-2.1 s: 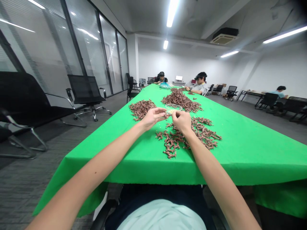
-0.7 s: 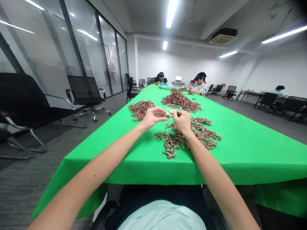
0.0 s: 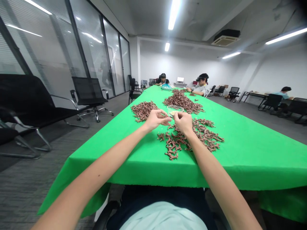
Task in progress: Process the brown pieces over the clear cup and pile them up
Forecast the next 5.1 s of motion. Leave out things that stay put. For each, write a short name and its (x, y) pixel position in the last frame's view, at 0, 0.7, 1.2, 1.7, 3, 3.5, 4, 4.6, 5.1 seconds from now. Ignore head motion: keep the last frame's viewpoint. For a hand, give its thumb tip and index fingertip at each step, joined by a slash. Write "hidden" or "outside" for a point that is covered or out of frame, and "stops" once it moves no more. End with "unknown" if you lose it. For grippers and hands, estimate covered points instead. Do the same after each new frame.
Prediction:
brown knobbly piece: (169, 118) (171, 119) (171, 119) (170, 115) (169, 115) (167, 115) (168, 115) (162, 123) (143, 115)
left hand: (172, 121)/(168, 118) (172, 124)/(171, 119) (172, 125)/(171, 120) (171, 120)/(169, 116) (170, 118)/(165, 115) (169, 117)/(164, 114) (170, 118)/(166, 114) (167, 124)/(163, 122) (146, 115)/(144, 113)

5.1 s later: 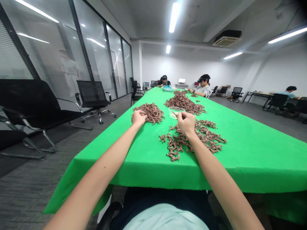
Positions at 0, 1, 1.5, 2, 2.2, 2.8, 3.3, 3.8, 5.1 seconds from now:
brown knobbly piece: (162, 137) (163, 136) (166, 126) (164, 130) (164, 130) (164, 128) (166, 120) (168, 118) (169, 118)
left hand: (148, 116)/(146, 114) (164, 139)/(167, 136) (165, 129)/(166, 125) (162, 126)/(164, 124) (160, 127)/(162, 125) (163, 129)/(164, 128) (167, 119)/(167, 116) stops

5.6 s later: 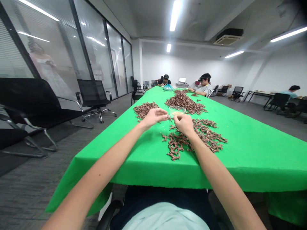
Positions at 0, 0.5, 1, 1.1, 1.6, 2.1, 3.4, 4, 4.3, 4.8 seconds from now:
brown knobbly piece: (169, 118) (169, 119) (164, 117) (164, 117) (164, 116) (164, 118) (167, 118) (166, 119) (161, 122) hidden
left hand: (169, 117)/(168, 114) (169, 117)/(168, 114) (167, 113)/(165, 114) (167, 112)/(165, 114) (168, 113)/(164, 117) (169, 114)/(165, 117) (170, 116)/(166, 117) (169, 115)/(165, 118) (166, 119)/(162, 121) unknown

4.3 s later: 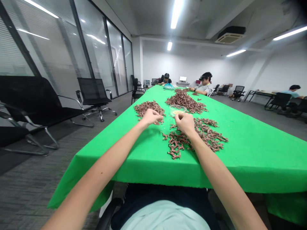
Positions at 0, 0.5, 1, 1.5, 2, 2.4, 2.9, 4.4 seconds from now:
brown knobbly piece: (165, 136) (165, 136) (165, 136) (165, 136) (166, 134) (169, 121) (167, 112) (167, 114)
right hand: (177, 115)/(178, 123) (176, 116)/(179, 123) (177, 116)/(179, 123) (177, 116)/(178, 123) (177, 116)/(178, 123) (180, 114)/(179, 121) (179, 112)/(174, 120) (173, 117)/(171, 125)

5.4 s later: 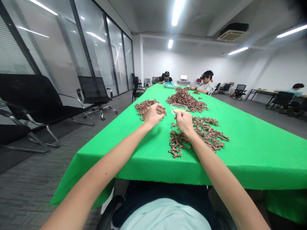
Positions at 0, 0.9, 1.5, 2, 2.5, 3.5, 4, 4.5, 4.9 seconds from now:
brown knobbly piece: (163, 111) (154, 113) hidden hidden hidden hidden hidden hidden hidden
brown knobbly piece: hidden (173, 126) (173, 126) (173, 126) (173, 128) (170, 124) (167, 118) (165, 115) (169, 112)
left hand: (165, 116)/(163, 109) (154, 115)/(155, 113) (173, 128)/(171, 128) (169, 128)/(172, 126) (172, 131)/(172, 127) (170, 129)/(173, 122) (167, 115)/(165, 114) (168, 116)/(163, 111) (171, 117)/(167, 110)

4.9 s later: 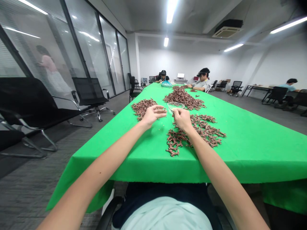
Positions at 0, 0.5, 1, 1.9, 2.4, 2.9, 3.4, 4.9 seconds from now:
small metal hand tool: (171, 111) (170, 111) (170, 112) (170, 111) (172, 110) (179, 106) stops
brown knobbly piece: (165, 111) (166, 112) (166, 112) (166, 112) (162, 120) (171, 120) (171, 120) hidden
left hand: (167, 116)/(164, 109) (170, 117)/(166, 107) (170, 116)/(166, 108) (168, 116)/(167, 109) (165, 123)/(163, 119) (167, 122)/(166, 113) (171, 125)/(171, 123) (170, 133)/(169, 127)
right hand: (175, 110)/(173, 118) (174, 111)/(173, 118) (174, 111)/(173, 118) (174, 111)/(173, 118) (176, 109)/(174, 117) (183, 107)/(178, 114) stops

